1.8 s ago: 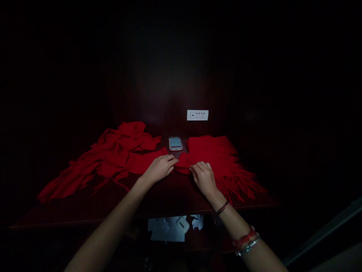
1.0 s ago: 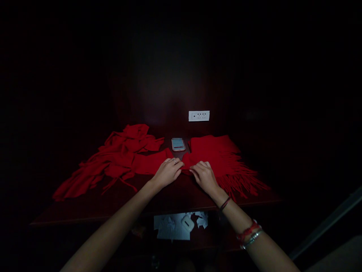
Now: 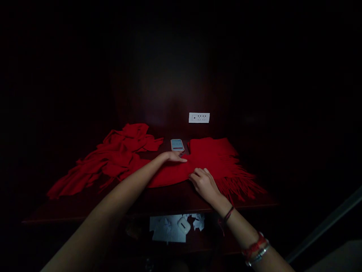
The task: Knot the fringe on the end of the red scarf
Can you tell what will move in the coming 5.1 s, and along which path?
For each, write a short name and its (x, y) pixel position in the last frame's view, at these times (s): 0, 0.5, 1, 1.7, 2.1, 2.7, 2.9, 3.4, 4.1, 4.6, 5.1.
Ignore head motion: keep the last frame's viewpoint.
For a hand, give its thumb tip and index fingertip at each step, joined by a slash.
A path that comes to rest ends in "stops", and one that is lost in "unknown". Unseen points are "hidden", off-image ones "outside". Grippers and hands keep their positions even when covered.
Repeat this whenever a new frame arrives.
red fringed scarf: (173, 172) (170, 165) (168, 160) (191, 156) (197, 162) (198, 168) (198, 168) (193, 169) (184, 163) stops
left hand: (186, 159)/(185, 157) (175, 148)/(174, 147) (174, 142)/(175, 139) (206, 138)/(212, 132) (214, 143)/(219, 138) (216, 149)/(220, 146) (215, 152)/(220, 149) (209, 163)/(209, 159) (193, 176)/(194, 176) (192, 172)/(194, 173) (194, 179)/(195, 178)
right hand: (192, 178)/(190, 179) (184, 172)/(183, 174) (181, 161)/(178, 161) (224, 162)/(221, 162) (233, 165)/(230, 166) (235, 172)/(232, 174) (234, 173)/(232, 175) (233, 173)/(232, 175) (229, 174)/(226, 172) (222, 173)/(220, 173) (221, 177)/(218, 175)

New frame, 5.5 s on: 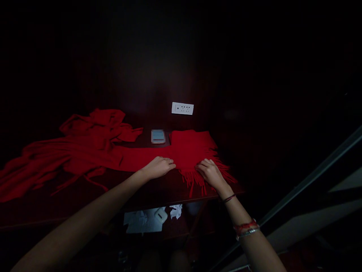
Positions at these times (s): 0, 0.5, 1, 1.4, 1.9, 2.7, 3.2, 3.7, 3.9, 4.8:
left hand: (170, 168)/(172, 169) (184, 173)/(183, 169) (186, 168)/(186, 167) (186, 167)/(188, 166) (187, 168)/(188, 166) (184, 165)/(186, 165) (187, 167)/(189, 167) (188, 171)/(189, 170) (187, 172)/(188, 169) (181, 162)/(181, 162)
right hand: (198, 169)/(195, 169) (197, 170)/(195, 168) (199, 169)/(197, 167) (199, 168)/(197, 166) (202, 167)/(199, 163) (204, 165)/(201, 162) (206, 167)/(201, 165) (204, 170)/(202, 169) (204, 171)/(201, 168) (202, 168)/(200, 165)

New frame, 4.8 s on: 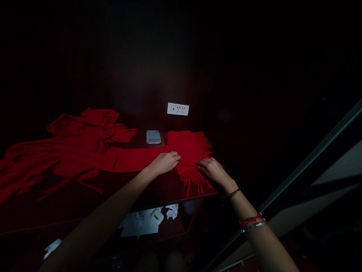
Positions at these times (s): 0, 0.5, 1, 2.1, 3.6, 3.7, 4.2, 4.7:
left hand: (177, 162)/(177, 162) (178, 160)/(178, 161) (177, 165)/(179, 165) (176, 164)/(179, 166) (170, 173)/(173, 170) (166, 172)/(171, 169) (158, 169)/(159, 169) (164, 170)/(163, 168)
right hand: (198, 168)/(196, 165) (199, 164)/(197, 164) (206, 166)/(203, 165) (202, 167)/(200, 167) (192, 171)/(189, 168) (188, 171)/(185, 168) (173, 170)/(172, 169) (175, 169)/(174, 167)

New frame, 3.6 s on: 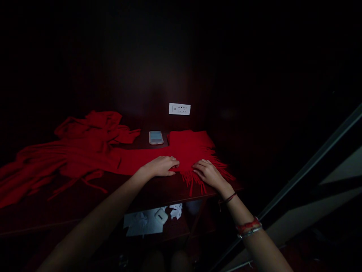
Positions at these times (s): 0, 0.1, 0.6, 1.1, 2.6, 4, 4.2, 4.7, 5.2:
red fringed scarf: (158, 154) (158, 155) (154, 155) (155, 156) (156, 155) (155, 157) (155, 156) (157, 156) (162, 161)
left hand: (173, 173)/(175, 170) (168, 172)/(174, 169) (161, 169)/(162, 169) (166, 170)/(166, 168) (168, 169)/(167, 169) (169, 171)/(167, 171) (170, 172)/(169, 171) (171, 171)/(172, 171) (173, 147)/(172, 144)
right hand: (194, 170)/(192, 168) (191, 170)/(188, 168) (176, 170)/(175, 169) (178, 169)/(176, 166) (187, 167)/(185, 166) (185, 170)/(183, 171) (189, 171)/(187, 171) (199, 170)/(196, 169) (201, 169)/(199, 168)

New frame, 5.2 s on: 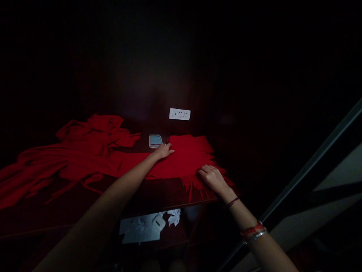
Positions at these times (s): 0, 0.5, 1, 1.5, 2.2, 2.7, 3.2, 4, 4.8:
red fringed scarf: (161, 165) (164, 165) (160, 160) (157, 157) (160, 160) (159, 161) (159, 161) (161, 162) (156, 161)
left hand: (172, 151)/(171, 148) (171, 150)/(172, 147) (176, 176)/(181, 170) (172, 164)/(176, 163) (174, 174)/(175, 175) (176, 178)/(175, 179) (177, 179)/(175, 180) (190, 175)/(193, 175) (151, 172)/(157, 171)
right hand: (200, 174)/(198, 173) (201, 176)/(198, 175) (201, 171)/(200, 172) (203, 170)/(203, 172) (203, 173)/(202, 173) (203, 173)/(202, 174) (204, 174)/(201, 173) (211, 172)/(205, 171) (169, 173)/(166, 171)

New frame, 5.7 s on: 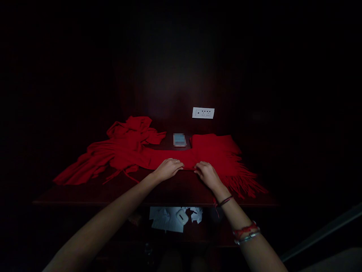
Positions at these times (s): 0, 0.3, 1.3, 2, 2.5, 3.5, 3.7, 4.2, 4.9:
right hand: (195, 171)/(194, 170) (195, 170)/(195, 172) (193, 171)/(192, 169) (194, 168)/(194, 168) (193, 169)/(194, 170) (191, 168)/(192, 169) (190, 169)/(191, 169) (191, 167)/(190, 168) (187, 168)/(187, 166)

